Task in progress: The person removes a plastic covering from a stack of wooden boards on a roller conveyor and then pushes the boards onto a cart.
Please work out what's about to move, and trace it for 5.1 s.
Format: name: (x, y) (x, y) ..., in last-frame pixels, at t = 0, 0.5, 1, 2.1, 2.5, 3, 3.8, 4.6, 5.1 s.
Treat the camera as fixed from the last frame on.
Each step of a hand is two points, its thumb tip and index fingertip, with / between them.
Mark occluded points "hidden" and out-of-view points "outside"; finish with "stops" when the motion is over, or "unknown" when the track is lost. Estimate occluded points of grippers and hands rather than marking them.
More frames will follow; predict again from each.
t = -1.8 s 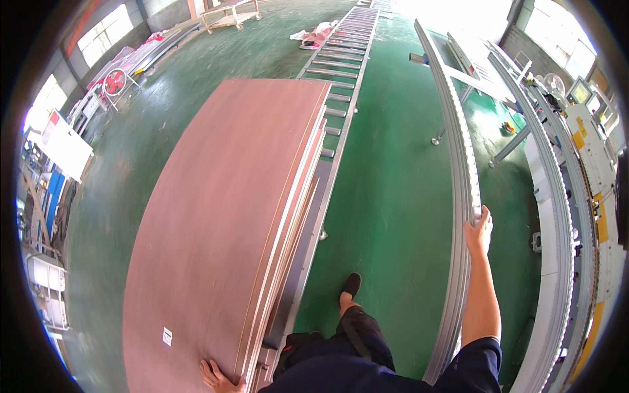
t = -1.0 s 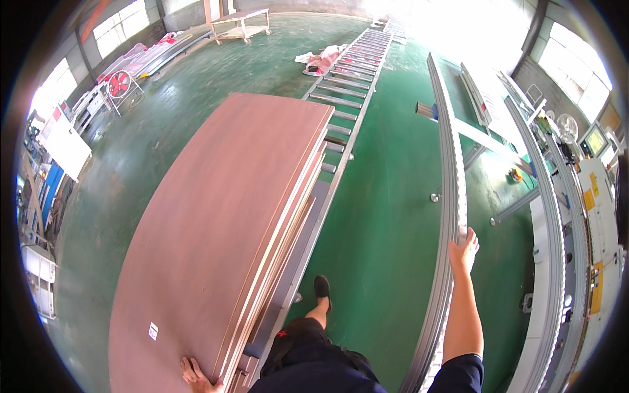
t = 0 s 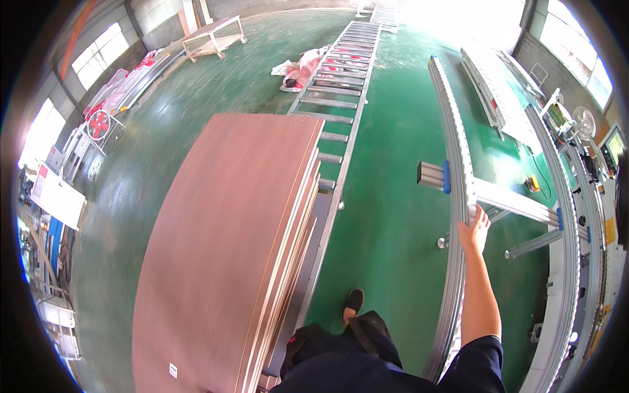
stack of brown wooden boards: (224, 257) (236, 224) (254, 195) (271, 117) (288, 107) (293, 99) (292, 91) stops
left hand: (244, 383)/(219, 368) (260, 338)/(236, 324) (267, 288)/(244, 277) (315, 122)/(307, 101) (333, 104)/(322, 87) (341, 88)/(329, 76) (401, 37)/(398, 39) (391, 52)/(388, 55) (420, 20)/(419, 22)
right hand: (465, 225)/(479, 207) (465, 174)/(475, 162) (462, 144)/(473, 139) (455, 159)/(467, 154) (471, 138)/(476, 142) (454, 79)/(458, 79) (452, 98)/(452, 99) (444, 41)/(444, 42) (449, 45)/(449, 47)

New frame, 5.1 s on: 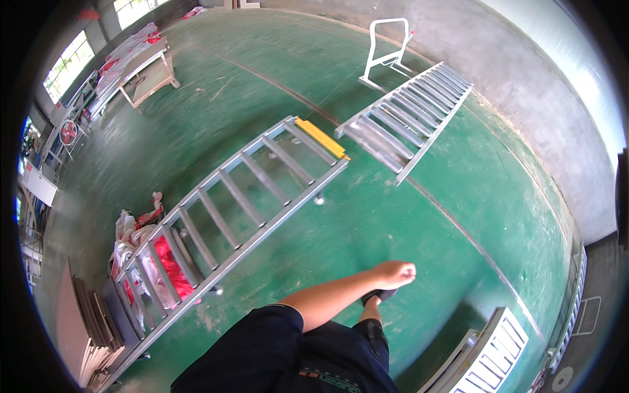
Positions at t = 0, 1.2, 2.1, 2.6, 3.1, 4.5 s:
left hand: (405, 278)/(401, 274) (444, 142)/(439, 144) (444, 121)/(442, 124) (460, 160)/(459, 167) (455, 143)/(454, 148) (473, 172)/(470, 177)
right hand: (405, 380)/(403, 380) (507, 178)/(506, 180) (494, 116)/(493, 118) (470, 94)/(467, 94) (484, 109)/(482, 111) (491, 124)/(489, 126)

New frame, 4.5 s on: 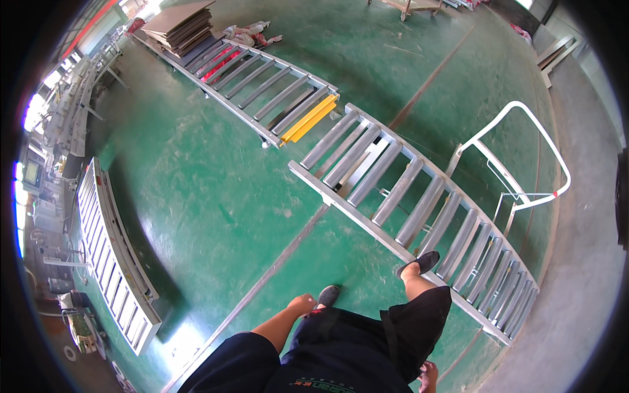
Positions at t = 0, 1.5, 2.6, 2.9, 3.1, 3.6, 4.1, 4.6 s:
roller cart with white handle: (429, 214) (417, 205) stops
left hand: (315, 302)/(312, 302) (297, 296)/(296, 297) (252, 279)/(255, 279) (246, 285)/(249, 286) (248, 284)/(251, 285) (243, 270)/(246, 273) (234, 260)/(238, 263) (183, 228)/(187, 230)
right hand: (425, 364)/(425, 362) (412, 343)/(411, 341) (380, 223)/(379, 225) (367, 223)/(366, 223) (375, 253)/(375, 254) (365, 206)/(364, 208) (306, 152)/(306, 152) (289, 142)/(290, 143)

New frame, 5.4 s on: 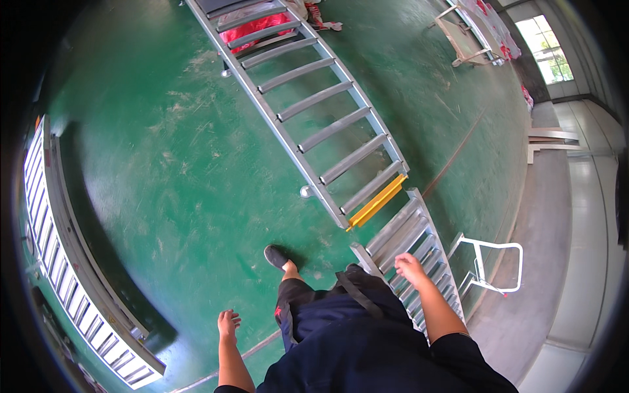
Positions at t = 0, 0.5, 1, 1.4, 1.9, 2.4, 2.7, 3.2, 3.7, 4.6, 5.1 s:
left hand: (230, 312)/(233, 312) (227, 293)/(229, 293) (206, 216)/(207, 220) (194, 66)/(193, 72) outside outside outside outside unknown
right hand: (395, 261)/(394, 258) (387, 251)/(384, 249) (362, 208)/(360, 209) (346, 194)/(343, 198) (294, 118)/(293, 124) (221, 99)/(221, 107) (248, 62)/(249, 70) (240, 74)/(241, 82) (245, 65)/(246, 73) (244, 69)/(246, 78) (243, 71)/(244, 79)

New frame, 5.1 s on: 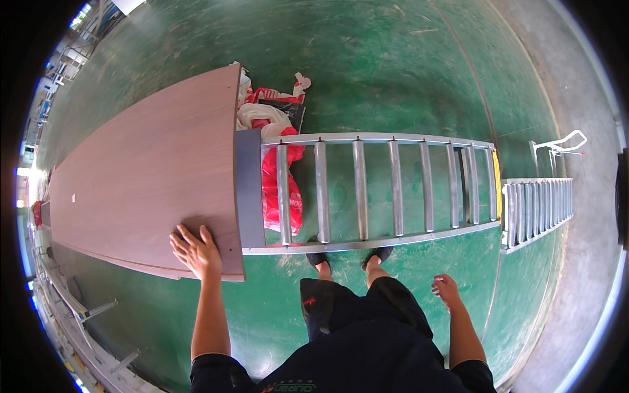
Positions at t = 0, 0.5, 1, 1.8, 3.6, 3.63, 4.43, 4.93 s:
stack of brown wooden boards: (145, 183) (162, 180) (188, 177) (245, 178) (420, 170) (423, 172) (492, 173) (530, 169)
left hand: (203, 228)/(179, 225) (235, 227)/(207, 219) (271, 222)/(243, 209) (351, 223)/(338, 195) (437, 215)/(426, 218) (438, 216)/(428, 219) (474, 218)/(470, 224) (501, 221)/(496, 226)
right hand: (435, 281)/(434, 279) (434, 285)/(432, 282) (435, 293)/(432, 290) (460, 297)/(457, 295) (474, 327)/(471, 326) (479, 326)/(476, 324) (546, 270)/(544, 270) (542, 271)/(540, 271)

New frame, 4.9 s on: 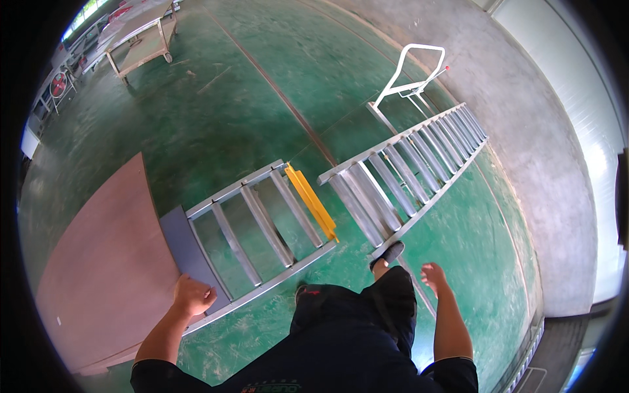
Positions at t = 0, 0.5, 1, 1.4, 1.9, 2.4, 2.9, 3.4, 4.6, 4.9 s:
stack of brown wooden boards: (100, 275) (104, 264) (126, 260) (152, 240) (179, 233) (191, 218) (207, 196) (206, 209) (229, 189) (230, 187)
left hand: (211, 290)/(201, 301) (243, 276)/(230, 287) (274, 257)/(260, 267) (284, 244)/(273, 253) (287, 241)/(274, 245) (292, 242)/(284, 244) (312, 234)/(307, 238) (332, 220)/(326, 225) (332, 218)/(331, 220) (329, 215)/(329, 217)
right hand: (422, 268)/(421, 267) (444, 288)/(442, 288) (452, 315)/(449, 314) (452, 301)/(449, 302) (474, 253)/(470, 253) (488, 261)/(485, 263) (469, 229)/(465, 229) (471, 206)/(468, 207) (462, 204)/(459, 204) (465, 211)/(462, 212)

